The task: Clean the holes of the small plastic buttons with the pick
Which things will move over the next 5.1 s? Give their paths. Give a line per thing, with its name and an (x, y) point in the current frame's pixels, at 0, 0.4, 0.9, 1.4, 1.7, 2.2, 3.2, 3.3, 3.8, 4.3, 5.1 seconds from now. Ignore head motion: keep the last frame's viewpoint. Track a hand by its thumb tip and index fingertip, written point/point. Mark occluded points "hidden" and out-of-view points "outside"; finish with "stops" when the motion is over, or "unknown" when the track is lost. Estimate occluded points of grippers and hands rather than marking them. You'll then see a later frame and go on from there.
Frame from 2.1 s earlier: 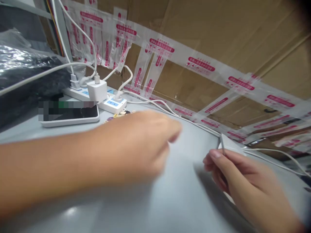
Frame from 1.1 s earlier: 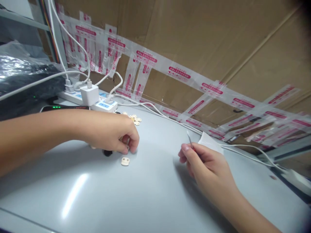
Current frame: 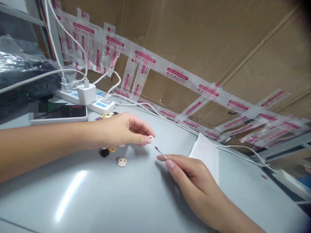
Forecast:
red-handled metal pick: (162, 155) (161, 154) (161, 154) (162, 155) (161, 154) (160, 152) (157, 155) (158, 153) (172, 149) (176, 147) (180, 156)
small cream plastic button: (151, 138) (152, 141) (154, 142) (154, 144) (154, 145) (152, 145) hidden hidden hidden (158, 149) (160, 148)
left hand: (155, 144)/(153, 139) (156, 147)/(154, 143) (156, 148)/(156, 144) (157, 149)/(155, 146) (156, 148)/(154, 148) (153, 147)/(154, 150) (142, 144)/(145, 150) (142, 143)/(145, 150) (155, 153)/(153, 160) (156, 153)/(156, 158) (157, 148)/(160, 151)
right hand: (166, 161)/(163, 179) (165, 161)/(164, 179) (166, 161)/(168, 183) (165, 162)/(168, 181) (166, 163)/(171, 180) (167, 163)/(167, 174) (151, 158)/(150, 168) (151, 155)/(150, 165) (159, 151)/(160, 161) (163, 150)/(162, 155) (172, 156)/(166, 155)

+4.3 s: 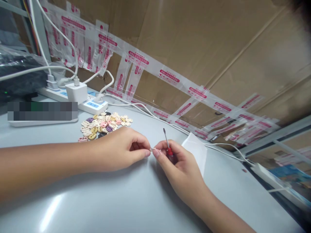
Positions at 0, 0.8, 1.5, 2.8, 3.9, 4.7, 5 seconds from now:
red-handled metal pick: (168, 146) (171, 155) (169, 160) (164, 154) (163, 149) stops
left hand: (149, 154)/(149, 159) (150, 148)/(153, 151) (149, 151)/(150, 158) (150, 154)/(152, 161) (148, 144)/(152, 141) (155, 147)/(153, 146) (157, 151)/(154, 148)
right hand: (155, 150)/(155, 155) (164, 156)/(158, 155) (165, 159)/(160, 161) (157, 160)/(154, 161) (154, 154)/(153, 154) (153, 153)/(157, 162) (153, 155)/(157, 164)

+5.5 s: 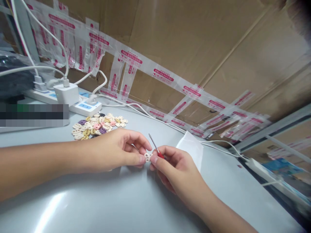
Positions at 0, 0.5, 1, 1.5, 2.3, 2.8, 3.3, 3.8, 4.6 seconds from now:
red-handled metal pick: (157, 150) (159, 148) (160, 148) (164, 148) (163, 151) (163, 152) (166, 150) (171, 148) (171, 149)
small cream plastic button: (147, 157) (151, 158) (150, 160) (151, 161) (153, 155) (155, 157) (155, 156) (153, 150) (154, 157)
left hand: (149, 162)/(151, 157) (151, 165)/(156, 162) (149, 166)/(155, 165) (151, 164)/(155, 165) (154, 157)/(161, 159) (156, 160)/(167, 158) (153, 162)/(165, 157) (151, 153)/(162, 150) (154, 161)/(168, 162)
right hand: (148, 154)/(151, 164) (151, 153)/(155, 165) (151, 154)/(154, 166) (154, 154)/(157, 166) (153, 154)/(155, 165) (153, 157)/(157, 168) (154, 158)/(159, 169) (158, 152)/(164, 165) (153, 158)/(160, 165)

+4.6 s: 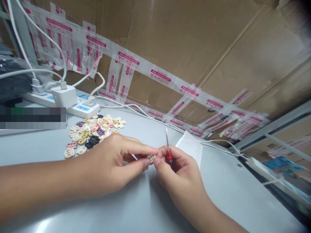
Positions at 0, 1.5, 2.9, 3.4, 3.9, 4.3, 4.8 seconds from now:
red-handled metal pick: (168, 150) (154, 150) (151, 151) (150, 154) (149, 156) (149, 158) (160, 154)
small cream plastic button: (151, 158) (145, 141) (145, 139) (145, 144) stops
left hand: (151, 162)/(165, 163) (145, 146)/(152, 140) (149, 141)/(152, 144) (144, 146)/(147, 152) (140, 147)/(141, 155) (139, 151)/(142, 158) (146, 146)/(145, 150)
right hand: (150, 159)/(157, 166) (154, 156)/(154, 176) (150, 157)/(150, 178) (151, 159)/(159, 181) (153, 165)/(162, 185) (152, 165)/(161, 188) (153, 161)/(159, 178)

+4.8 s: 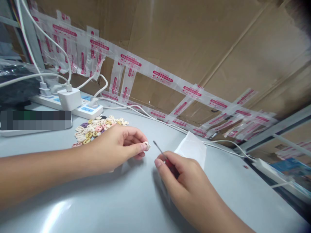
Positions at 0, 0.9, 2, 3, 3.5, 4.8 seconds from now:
red-handled metal pick: (163, 154) (170, 152) (172, 154) (176, 154) (176, 154) (180, 148)
small cream plastic button: (146, 146) (152, 159) (155, 170) (156, 171) (155, 168) (167, 157)
left hand: (149, 146)/(148, 150) (154, 163)/(160, 160) (153, 179)/(164, 174) (154, 175)/(160, 176) (151, 175)/(163, 171) (140, 155)/(137, 160)
right hand: (156, 160)/(162, 178) (151, 163)/(157, 169) (159, 174)/(163, 178) (157, 169)/(163, 173) (152, 175)/(162, 172) (170, 162)/(174, 168)

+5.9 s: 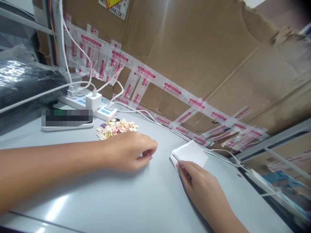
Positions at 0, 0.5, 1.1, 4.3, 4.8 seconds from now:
red-handled metal pick: (182, 167) (184, 162) (189, 161) hidden hidden
white plastic mailer bag: (190, 155) (197, 158) (205, 160) (185, 164) (185, 164)
left hand: (146, 157)/(145, 160) (144, 158)/(142, 160) (142, 159)/(140, 161) (145, 151)/(144, 156) (132, 149)/(134, 151)
right hand: (181, 168)/(179, 171) (189, 170)/(188, 174) (193, 167)/(194, 175) unknown

